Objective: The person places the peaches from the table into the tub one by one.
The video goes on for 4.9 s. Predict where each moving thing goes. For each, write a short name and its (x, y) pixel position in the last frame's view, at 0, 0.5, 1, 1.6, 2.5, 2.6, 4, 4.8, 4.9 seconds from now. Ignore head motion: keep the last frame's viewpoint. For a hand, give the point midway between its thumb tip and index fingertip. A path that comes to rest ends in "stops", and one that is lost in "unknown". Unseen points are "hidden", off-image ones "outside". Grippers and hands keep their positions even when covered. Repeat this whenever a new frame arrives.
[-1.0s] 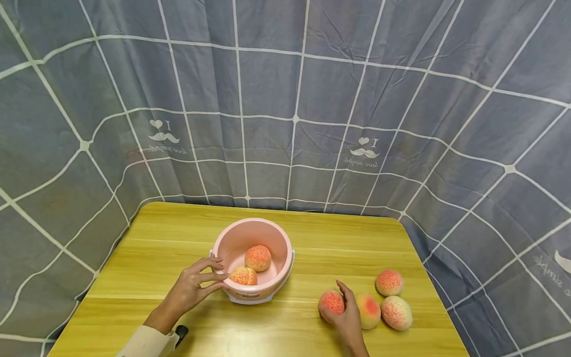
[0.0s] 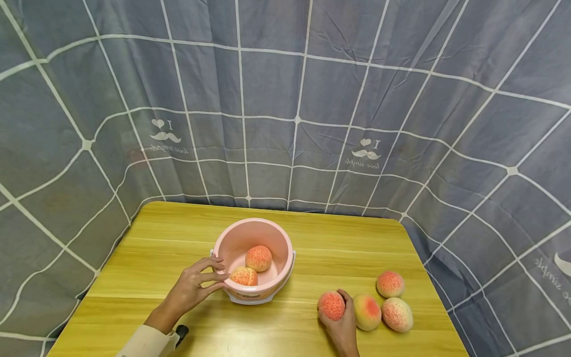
red and cream speckled peach: (332, 306) (329, 305) (328, 306) (328, 302) (325, 283) (325, 281) (313, 250) (293, 239) (291, 239)
right hand: (326, 301) (324, 301) (323, 300) (323, 296) (321, 278) (321, 276) (308, 245) (287, 236) (285, 236)

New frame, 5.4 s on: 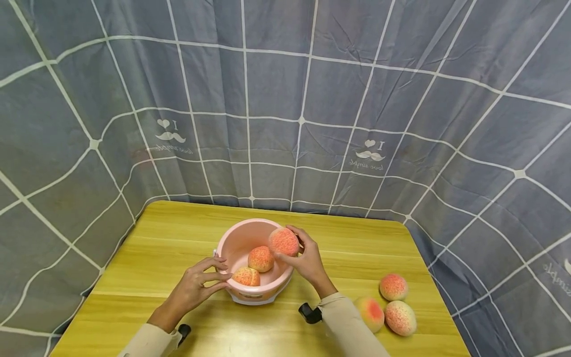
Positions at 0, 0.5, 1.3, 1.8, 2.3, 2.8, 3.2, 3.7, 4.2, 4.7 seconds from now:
red and cream speckled peach: (284, 244) (279, 247) (269, 269) stops
right hand: (278, 240) (272, 243) (273, 241) (275, 240) (281, 240) (286, 240) (295, 243) (307, 248) (318, 253) (331, 262)

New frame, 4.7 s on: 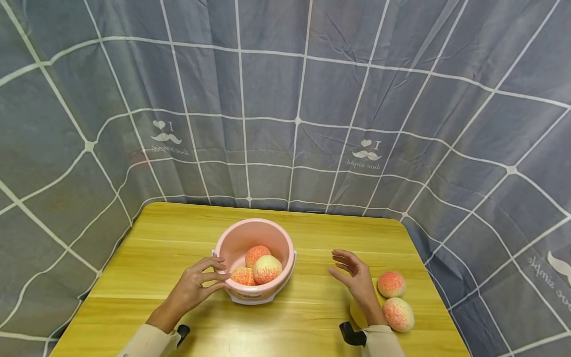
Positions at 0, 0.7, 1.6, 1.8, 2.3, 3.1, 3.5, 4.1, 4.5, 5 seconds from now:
right hand: (329, 261) (350, 269) (370, 279) (374, 283) (387, 290) (398, 301) (398, 304) stops

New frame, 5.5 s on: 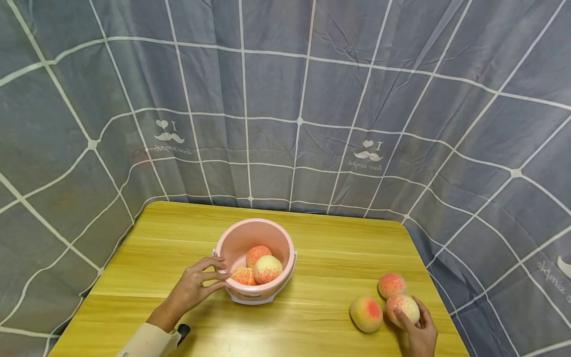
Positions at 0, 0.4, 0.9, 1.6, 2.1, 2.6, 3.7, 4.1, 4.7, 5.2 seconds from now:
pale cream peach with pink speckles: (402, 310) (399, 301) (388, 292) (372, 286) (360, 281) (353, 276) (330, 266) (325, 264) (319, 252) (313, 244)
right hand: (404, 302) (399, 293) (389, 285) (371, 281) (361, 276) (352, 271) (328, 261) (323, 258) (318, 248) (311, 239)

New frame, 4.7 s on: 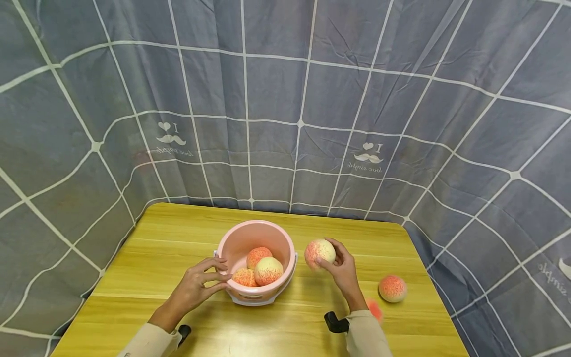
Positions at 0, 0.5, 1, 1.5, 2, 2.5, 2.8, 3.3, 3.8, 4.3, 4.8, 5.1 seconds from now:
pale cream peach with pink speckles: (319, 254) (313, 246) (297, 240) (285, 236) (274, 232) (265, 230) (260, 229) (254, 228) (244, 253) stops
right hand: (318, 250) (312, 240) (294, 234) (280, 230) (268, 226) (259, 224) (254, 224) (247, 223) (246, 224) (253, 222) (263, 221) (268, 221)

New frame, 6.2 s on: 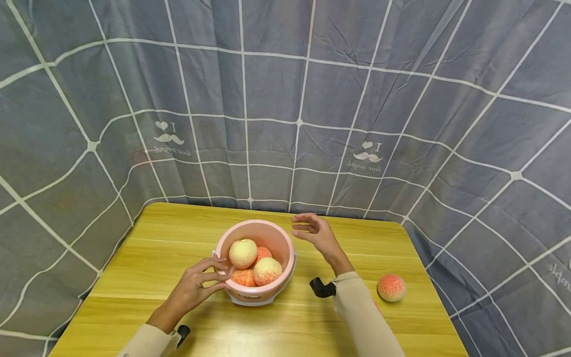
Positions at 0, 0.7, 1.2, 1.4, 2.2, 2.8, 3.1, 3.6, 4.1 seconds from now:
right hand: (291, 225) (307, 236) (321, 241) (326, 243) (339, 259) (352, 273) (355, 279) (362, 291) (363, 303)

